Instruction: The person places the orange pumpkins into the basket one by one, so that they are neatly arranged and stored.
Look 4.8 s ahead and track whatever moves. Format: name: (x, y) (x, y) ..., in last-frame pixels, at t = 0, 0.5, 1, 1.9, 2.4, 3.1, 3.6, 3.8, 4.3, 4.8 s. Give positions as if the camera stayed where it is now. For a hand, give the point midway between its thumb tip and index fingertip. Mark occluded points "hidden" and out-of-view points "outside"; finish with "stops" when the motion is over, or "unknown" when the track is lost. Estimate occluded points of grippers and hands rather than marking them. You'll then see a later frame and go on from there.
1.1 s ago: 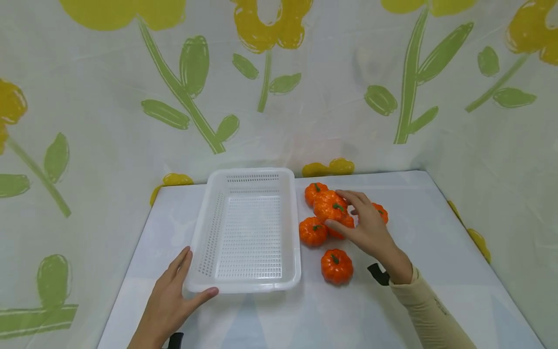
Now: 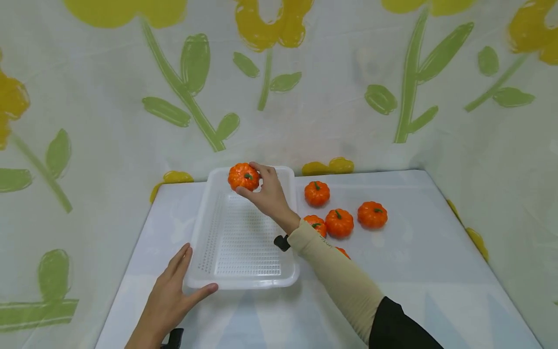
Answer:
small orange pumpkin: (243, 178) (234, 197) (232, 207) stops
right hand: (241, 177) (230, 196) (228, 207) (233, 193) (254, 185) (357, 189) (378, 209) (376, 211) (375, 215) (377, 210)

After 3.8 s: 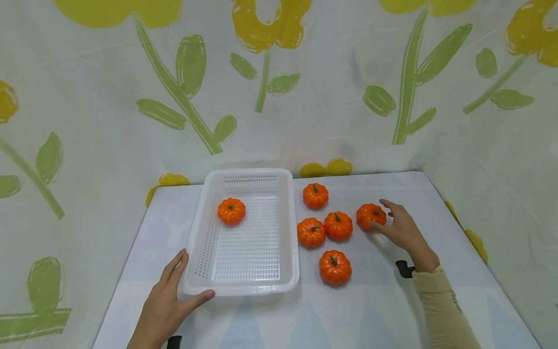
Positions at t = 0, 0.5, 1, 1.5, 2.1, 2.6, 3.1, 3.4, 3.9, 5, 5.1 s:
small orange pumpkin: (371, 217) (371, 217) (374, 213) (364, 196) (312, 196) (278, 192) (272, 198) (270, 203) (268, 209) stops
right hand: (375, 213) (373, 217) (376, 212) (365, 197) (311, 197) (277, 194) (269, 199) (267, 204) (266, 210) stops

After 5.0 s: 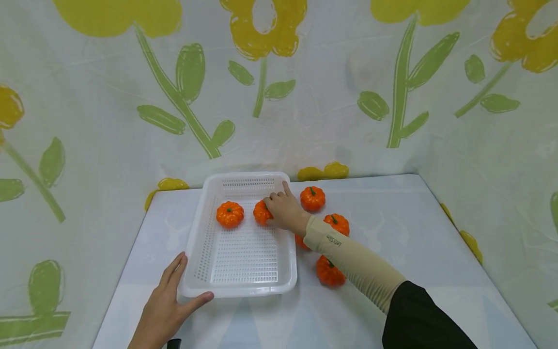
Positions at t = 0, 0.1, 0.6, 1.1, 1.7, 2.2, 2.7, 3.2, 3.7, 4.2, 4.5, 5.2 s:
small orange pumpkin: (336, 226) (336, 226) (336, 226) (336, 226) (336, 226) (334, 228) (336, 228) (330, 207) (287, 200) (242, 209) (223, 222) (217, 232)
right hand: (264, 213) (264, 213) (262, 205) (286, 194) (328, 214) (335, 227) (337, 227) (331, 209) (289, 202) (241, 212) (221, 222) (214, 232)

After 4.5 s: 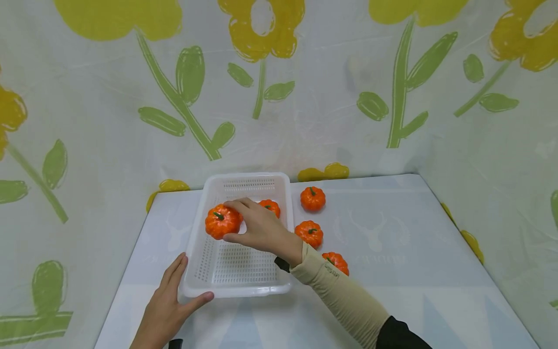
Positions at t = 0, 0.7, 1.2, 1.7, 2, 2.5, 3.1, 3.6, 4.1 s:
small orange pumpkin: (222, 222) (217, 232) (220, 238) (224, 243) stops
right hand: (221, 223) (214, 232) (218, 238) (221, 244) (222, 243) (220, 239) (236, 228) (282, 226) (304, 228)

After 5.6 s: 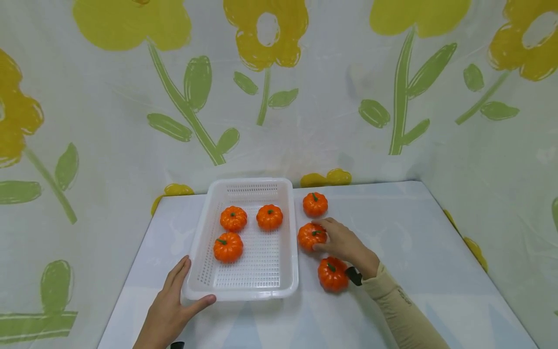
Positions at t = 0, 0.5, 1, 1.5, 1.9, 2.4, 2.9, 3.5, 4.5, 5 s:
small orange pumpkin: (312, 238) (316, 222) (294, 214) (276, 222) (270, 235) stops
right hand: (311, 237) (316, 222) (293, 217) (273, 223) (269, 236) (267, 240) (266, 238) (296, 200) (312, 204) (313, 204)

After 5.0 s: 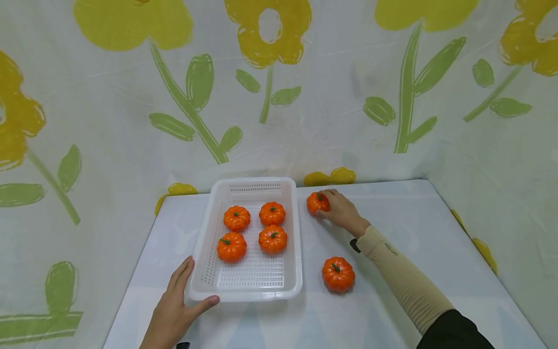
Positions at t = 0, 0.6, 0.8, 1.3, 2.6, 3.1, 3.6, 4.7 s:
small orange pumpkin: (319, 204) (320, 189) (315, 182) (282, 191) (217, 270) (217, 275) (224, 276) (228, 275)
right hand: (316, 203) (317, 189) (313, 183) (281, 192) (213, 271) (213, 276) (222, 278) (219, 267)

